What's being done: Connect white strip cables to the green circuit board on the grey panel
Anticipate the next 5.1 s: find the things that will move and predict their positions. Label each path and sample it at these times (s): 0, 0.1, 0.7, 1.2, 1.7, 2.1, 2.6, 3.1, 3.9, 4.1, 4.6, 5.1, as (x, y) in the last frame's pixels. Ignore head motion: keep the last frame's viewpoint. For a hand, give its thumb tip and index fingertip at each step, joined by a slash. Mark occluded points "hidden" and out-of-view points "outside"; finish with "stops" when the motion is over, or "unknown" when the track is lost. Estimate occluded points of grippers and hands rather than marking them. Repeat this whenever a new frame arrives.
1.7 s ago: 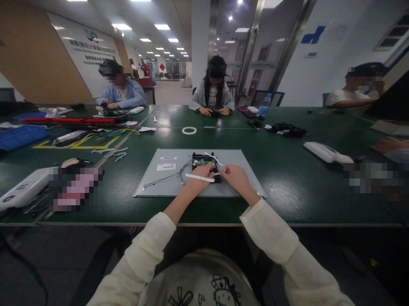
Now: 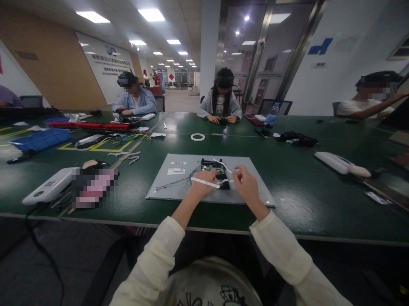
long white strip: (206, 183) (205, 182) (208, 174) (207, 163) (199, 165) (197, 173) (195, 170) (196, 173) stops
left hand: (214, 178)/(213, 176) (213, 176)/(214, 175) (209, 172)/(208, 172) (200, 152)/(210, 163) (199, 160)/(197, 165) (196, 164)/(194, 169) (195, 166)/(195, 169) (196, 167)/(197, 168) (195, 167)/(195, 163) stops
right hand: (233, 173)/(233, 170) (228, 175)/(227, 176) (220, 176)/(220, 188) (216, 166)/(215, 175) (203, 167)/(206, 177) (208, 165)/(208, 170) (194, 183)/(191, 178) (192, 184)/(189, 179) (191, 189)/(189, 182) (191, 189)/(190, 182) (191, 189)/(191, 187) (193, 189)/(196, 190)

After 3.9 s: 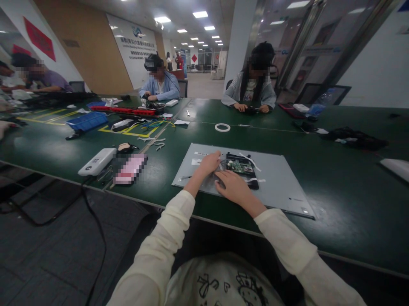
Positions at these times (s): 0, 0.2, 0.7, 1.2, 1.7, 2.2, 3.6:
grey panel: (238, 174) (238, 174) (238, 174) (238, 174) (238, 174) (237, 174) (289, 176)
long white strip: (220, 167) (219, 168) (221, 168) (221, 169) (220, 168) hidden (262, 154)
right hand: (217, 183)/(214, 175) (217, 183)/(215, 176) (216, 184)/(216, 181) (219, 184)/(221, 185) (219, 183)/(219, 184) (212, 196)/(207, 178) (242, 163)/(243, 157)

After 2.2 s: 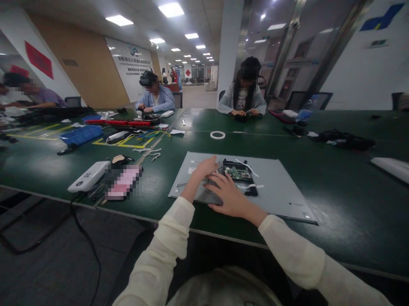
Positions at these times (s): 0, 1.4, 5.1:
grey panel: (235, 181) (287, 180) hidden
left hand: (216, 165)/(216, 160) (212, 161)/(212, 162) (225, 172)/(225, 173)
right hand: (210, 205)/(205, 186) (239, 169)/(240, 163) unknown

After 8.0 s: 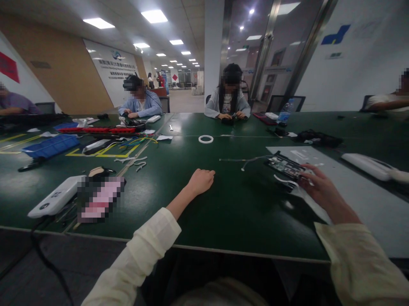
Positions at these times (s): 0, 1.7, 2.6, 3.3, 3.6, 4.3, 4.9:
green circuit board in black bracket with wires: (286, 167) (221, 181) (221, 178) hidden hidden (221, 181) (219, 182)
long white strip: hidden hidden (197, 179) (195, 171) (195, 175) (201, 180) (198, 175)
short white strip: (286, 181) (237, 192) stops

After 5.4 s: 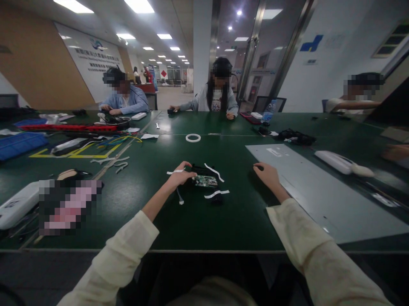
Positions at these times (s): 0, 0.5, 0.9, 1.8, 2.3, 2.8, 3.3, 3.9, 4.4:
grey panel: (312, 185) (306, 184) (303, 184) (298, 186) (298, 186) (298, 186) (296, 186) (266, 193) (243, 199)
green circuit board in black bracket with wires: (204, 180) (206, 181) (205, 175) (202, 177) (201, 176) (201, 176) (203, 174) (199, 162) (212, 175)
long white strip: (177, 173) (174, 175) (174, 168) (173, 169) (173, 170) (173, 169) (172, 168) (162, 161) (181, 164)
short white strip: (217, 193) (219, 193) (223, 188) (212, 192) (211, 191) (221, 171) (247, 164) (214, 189) (201, 218)
curved white strip: (215, 172) (215, 172) (214, 162) (210, 168) (209, 166) (209, 167) (210, 164) (211, 150) (223, 164)
left hand: (197, 173)/(193, 167) (199, 171)/(193, 173) (195, 166)/(189, 168) (194, 168)/(188, 170) (193, 168)/(188, 170) (194, 168)/(187, 170) (193, 167)/(188, 169) (189, 157)/(184, 161) (203, 165)/(199, 166)
right hand: (255, 167)/(254, 166) (249, 168)/(247, 168) (246, 169)/(243, 169) (218, 195)/(217, 190) (217, 193)/(218, 188) (227, 175)/(226, 180) (247, 167)/(246, 168) (217, 194)/(215, 196) (210, 231)/(207, 234)

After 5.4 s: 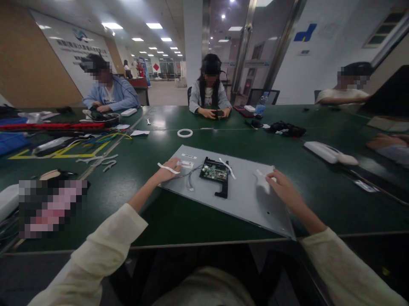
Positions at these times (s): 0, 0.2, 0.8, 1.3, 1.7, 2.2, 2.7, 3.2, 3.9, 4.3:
grey panel: (225, 184) (221, 183) (206, 185) (202, 184) stops
green circuit board in black bracket with wires: (214, 173) (214, 173) (200, 177) (205, 176) stops
long white strip: (169, 168) (164, 178) (180, 203) (198, 198) (197, 197) (197, 197) (197, 197) (194, 196) stops
short white strip: (261, 173) (256, 167) (230, 153) (219, 159) (220, 158) (222, 155) (221, 156) stops
curved white strip: (228, 167) (228, 167) (228, 167) (228, 167) (228, 167) (210, 164) stops
left hand: (182, 166)/(182, 165) (175, 175)/(177, 173) (194, 193)/(190, 176) (206, 191)/(204, 176) (203, 185)/(204, 175) (204, 184)/(207, 177) (202, 184)/(207, 176) (199, 185)/(206, 177) stops
right hand: (267, 177)/(266, 181) (260, 170)/(260, 173) (232, 160)/(231, 158) (217, 166)/(218, 163) (218, 166)/(219, 162) (220, 164)/(222, 160) (220, 166)/(221, 162) stops

